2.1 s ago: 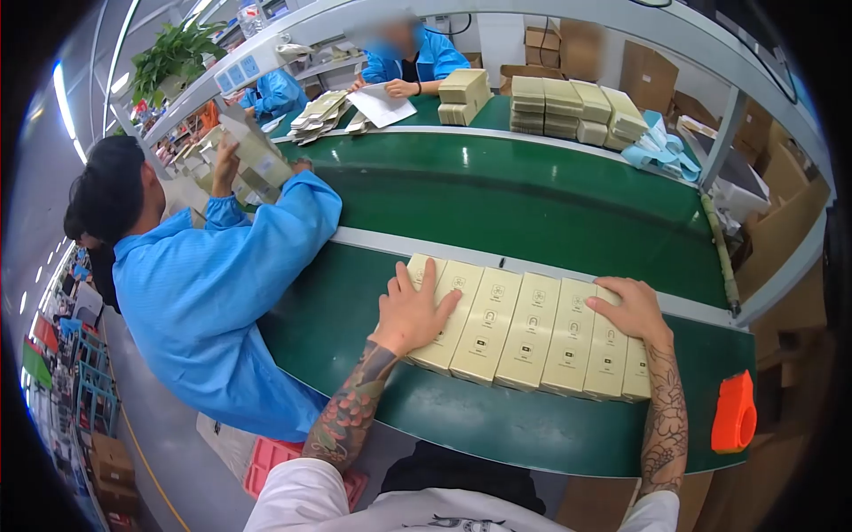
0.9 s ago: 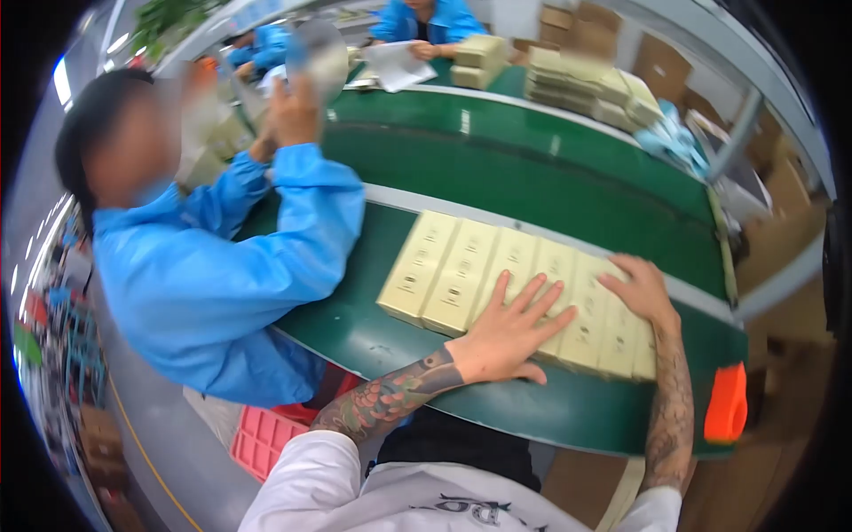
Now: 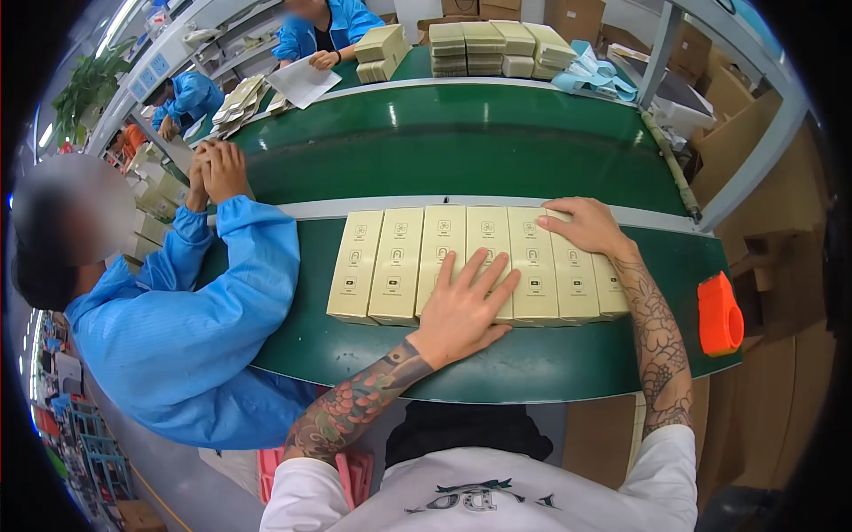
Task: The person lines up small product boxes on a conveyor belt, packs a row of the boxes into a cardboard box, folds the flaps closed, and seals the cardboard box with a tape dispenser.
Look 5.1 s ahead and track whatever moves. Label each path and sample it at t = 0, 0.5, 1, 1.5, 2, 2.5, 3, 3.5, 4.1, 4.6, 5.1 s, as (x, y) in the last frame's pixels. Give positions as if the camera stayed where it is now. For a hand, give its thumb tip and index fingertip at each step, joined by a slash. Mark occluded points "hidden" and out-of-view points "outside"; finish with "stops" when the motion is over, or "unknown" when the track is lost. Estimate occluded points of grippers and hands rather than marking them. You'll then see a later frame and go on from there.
cream product box: hidden hidden (306, 204) (306, 204) (306, 204) (322, 213) (321, 240) (323, 253) stops
left hand: (503, 328)/(517, 272) (553, 444)/(573, 436) (413, 263)/(429, 258) (374, 223)/(390, 210) (503, 399)/(534, 376) (324, 202)/(307, 181) (327, 231)/(315, 194) (347, 234)/(329, 201) (349, 224)/(350, 202) stops
right hand: (543, 219)/(549, 211) (433, 325)/(428, 315) (354, 385)/(319, 379) (367, 353)/(330, 363) (374, 383)/(337, 373) (371, 405)/(336, 380) stops

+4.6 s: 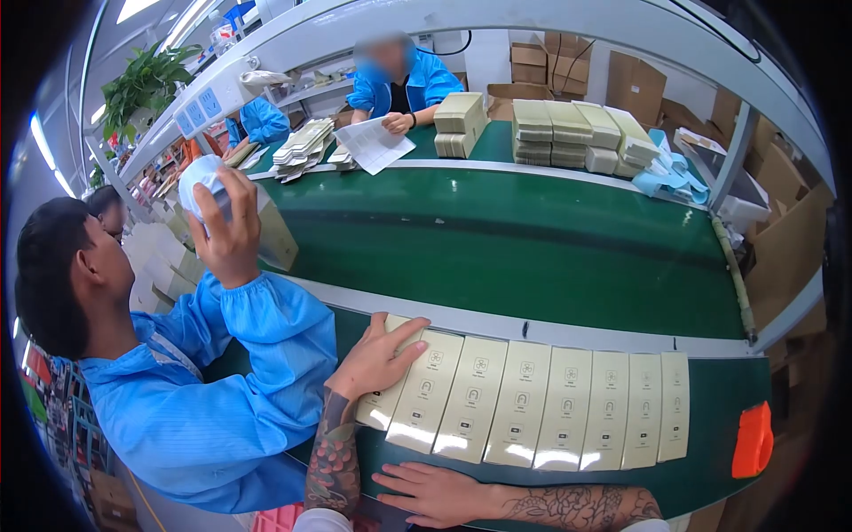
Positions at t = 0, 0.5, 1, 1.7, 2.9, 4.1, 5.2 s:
row of cream product boxes: (554, 406) (554, 406) (554, 406) (554, 406) (554, 406) (589, 406) (607, 419)
cream product box: (390, 372) (388, 377) (384, 380) (384, 379) (384, 381) (422, 388) (461, 395)
cream product box: (270, 233) (270, 233) (270, 233) (270, 233) (270, 233) (270, 233) (388, 373)
left hand: (422, 347)/(424, 321) (420, 354)/(424, 326) (420, 359)/(423, 326) (419, 358)/(411, 316) (419, 358)/(406, 315) (437, 365)/(417, 321) (382, 387)/(376, 322)

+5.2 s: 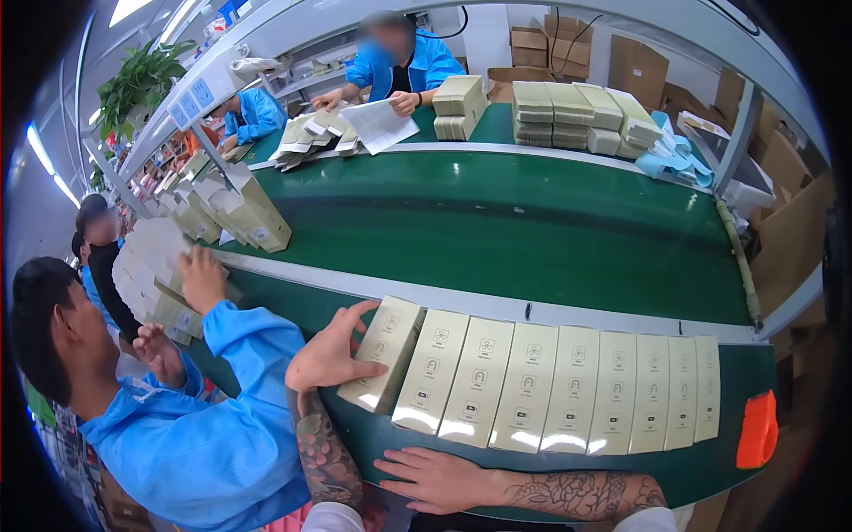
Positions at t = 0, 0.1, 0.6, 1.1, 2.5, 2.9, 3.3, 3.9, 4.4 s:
cream product box: (383, 354) (386, 357) (399, 362) (415, 367) (407, 376) (408, 376) stops
left hand: (383, 371)/(376, 305) (394, 368)/(383, 303) (431, 364)/(416, 304) (446, 358)/(441, 307) (458, 344)/(459, 311) stops
right hand: (411, 506)/(384, 483) (411, 506)/(384, 483) (409, 506)/(383, 483) (409, 506)/(383, 483) (471, 515)/(468, 522) (599, 530)/(540, 530) (655, 481)/(623, 492) (599, 321)/(606, 337) (412, 474)/(415, 465)

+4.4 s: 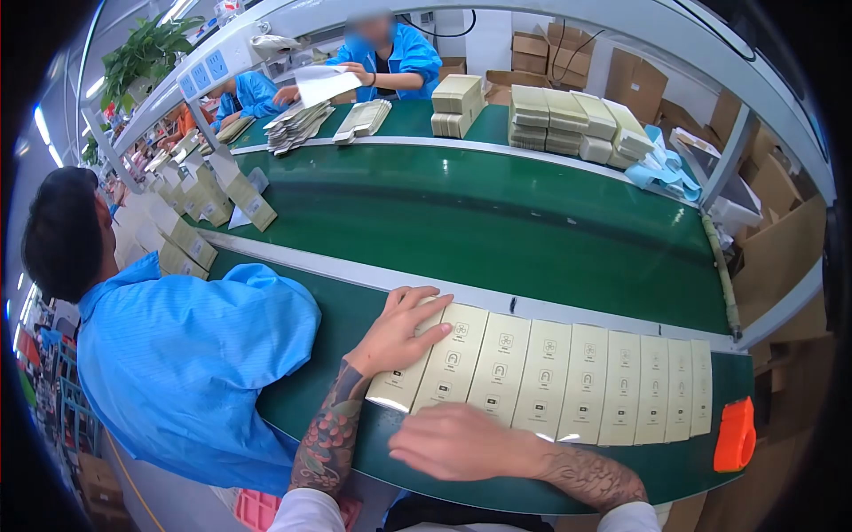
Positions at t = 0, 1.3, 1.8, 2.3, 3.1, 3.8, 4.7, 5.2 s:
right hand: (400, 456)/(403, 447) (395, 468)/(399, 462) (399, 467)/(408, 463) unknown

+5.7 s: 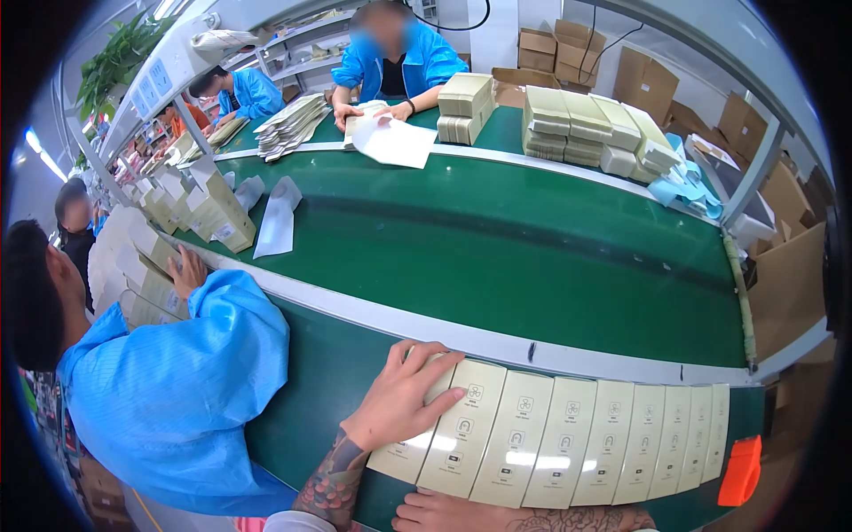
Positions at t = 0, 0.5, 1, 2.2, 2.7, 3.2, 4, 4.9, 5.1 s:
right hand: outside/(415, 524) outside/(416, 527) (547, 434)/(546, 448) (546, 270)/(570, 283) (405, 527)/(420, 525) outside/(395, 525) (390, 531)/(397, 524) stops

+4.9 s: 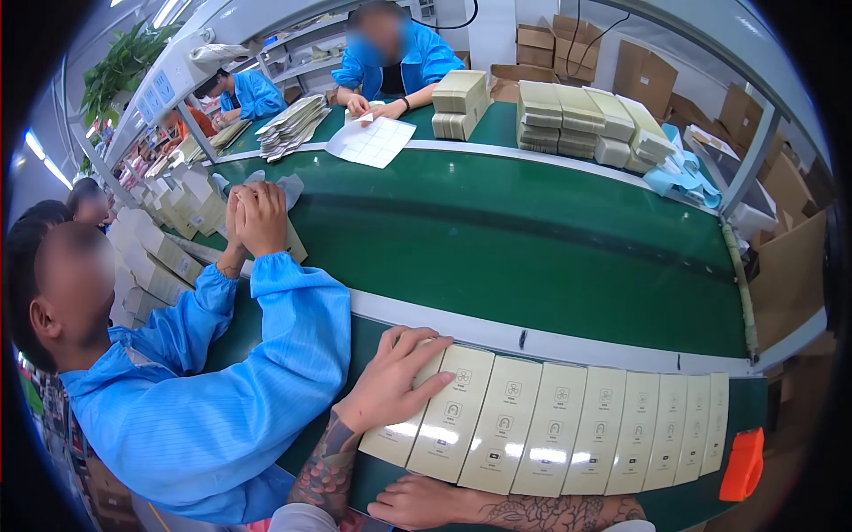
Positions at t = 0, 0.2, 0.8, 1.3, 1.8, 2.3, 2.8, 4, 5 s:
cream product box: (289, 242) (289, 242) (289, 242) (289, 242) (289, 242) (289, 242) (369, 316) (364, 379) (360, 392)

